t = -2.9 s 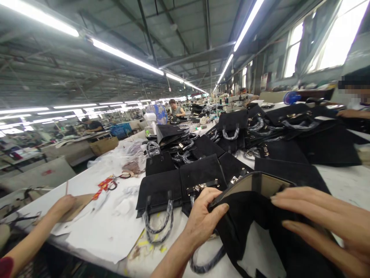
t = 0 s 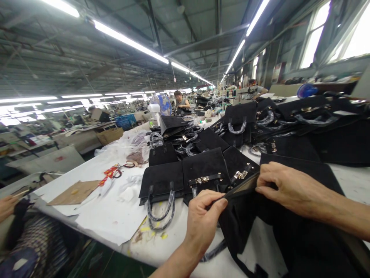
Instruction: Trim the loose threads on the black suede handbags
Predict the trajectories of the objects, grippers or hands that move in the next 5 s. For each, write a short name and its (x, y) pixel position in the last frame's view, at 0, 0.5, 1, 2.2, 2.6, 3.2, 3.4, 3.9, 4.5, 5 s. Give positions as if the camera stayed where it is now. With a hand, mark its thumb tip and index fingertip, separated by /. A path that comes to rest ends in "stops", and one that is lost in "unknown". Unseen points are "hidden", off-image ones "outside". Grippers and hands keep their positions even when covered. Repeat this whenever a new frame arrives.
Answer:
black suede handbag: (280, 228) (285, 223) (284, 222) (282, 214) (280, 213) (281, 210) (279, 209) (277, 209) (278, 205) (295, 215)
left hand: (225, 200)/(230, 201) (226, 200)/(230, 203) (227, 199)/(229, 203) (241, 183)/(238, 186) (241, 183)/(239, 187) (253, 184)/(247, 183) (257, 176)/(249, 179) (253, 179)/(258, 174) (264, 171)/(259, 175) (246, 168)/(243, 173)
right hand: (259, 187)/(267, 195) (256, 178)/(262, 186) (253, 175)/(259, 183) (268, 173)/(271, 179) (266, 170)/(272, 176) (267, 168)/(272, 174) (269, 170)/(274, 176) (275, 172)/(282, 178) (277, 170)/(281, 175) unknown

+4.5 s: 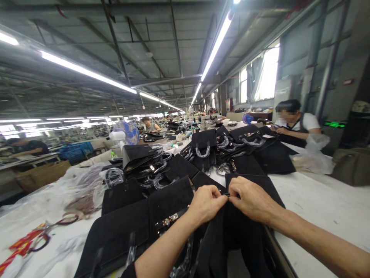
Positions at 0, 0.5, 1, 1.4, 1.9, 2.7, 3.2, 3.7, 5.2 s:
black suede handbag: (240, 236) (254, 242) (287, 262) (289, 265) (283, 262) (282, 241) (285, 243) (280, 236) (280, 244)
left hand: (224, 200)/(222, 204) (210, 198)/(208, 204) (261, 226)/(278, 216) (277, 237)/(294, 231) (284, 236)/(278, 228) (266, 205)/(260, 203) (266, 202)/(259, 202) (265, 199)/(258, 200) (248, 204)/(245, 191)

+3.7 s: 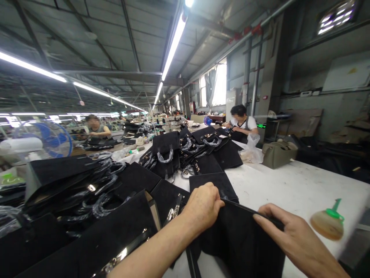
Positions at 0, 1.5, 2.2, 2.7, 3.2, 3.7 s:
black suede handbag: (237, 239) (237, 249) (247, 255) (243, 254) (240, 254) (237, 258)
left hand: (223, 203)/(217, 206) (208, 213)/(206, 199) (206, 213)/(204, 208) (206, 209)/(202, 210) (203, 209)/(202, 209) (197, 212)/(195, 212)
right hand: (256, 217)/(258, 224) (220, 203)/(227, 209) (220, 205)/(220, 207) (213, 202)/(217, 207) (213, 201)/(215, 207) (206, 204)/(208, 208)

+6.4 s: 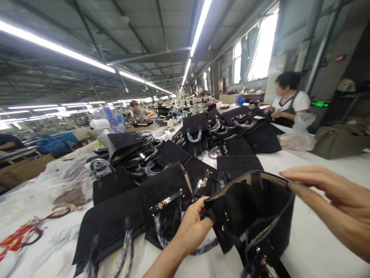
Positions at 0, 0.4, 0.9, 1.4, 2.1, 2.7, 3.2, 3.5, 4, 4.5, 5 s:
black suede handbag: (254, 220) (267, 231) (266, 230) (266, 230) (261, 228) (259, 219) (255, 216) (258, 219) (263, 221) (259, 218) (259, 216)
left hand: (218, 218)/(223, 206) (223, 217)/(223, 200) (224, 210)/(227, 202) (226, 209)/(228, 202) (227, 204)/(227, 204) (224, 196)/(223, 204) (224, 197)/(224, 206) (241, 200)/(237, 197) (247, 194)/(246, 197) (248, 193)/(255, 193) (256, 190)/(255, 186)

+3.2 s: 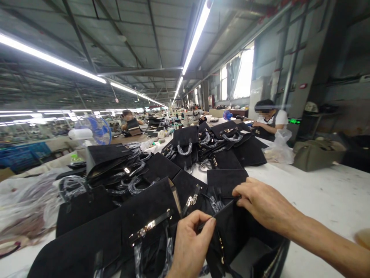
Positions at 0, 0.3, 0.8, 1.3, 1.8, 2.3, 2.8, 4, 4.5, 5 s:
black suede handbag: (247, 239) (251, 243) (256, 245) (252, 241) (251, 239) (251, 245) (249, 244) (286, 237) (298, 249) (277, 254)
left hand: (215, 219)/(215, 230) (233, 222)/(229, 218) (238, 214)/(237, 217) (239, 213)/(246, 211) (247, 209)/(246, 204) (247, 207)/(250, 202) (247, 206)/(252, 203) (250, 208)/(262, 197) (266, 207)/(258, 207) (240, 218)/(237, 209)
right hand: (244, 200)/(238, 202) (243, 201)/(243, 207) (263, 200)/(262, 202) (256, 194)/(251, 192) (255, 192)/(253, 195) (262, 196)/(257, 192) (261, 194)/(257, 192) unknown

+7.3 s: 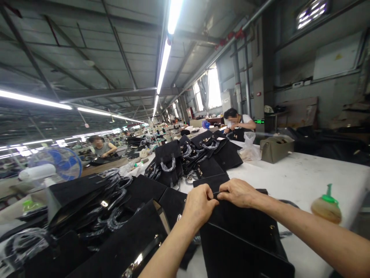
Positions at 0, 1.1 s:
black suede handbag: (243, 236) (249, 223)
left hand: (215, 201)/(210, 199) (210, 209)/(210, 202)

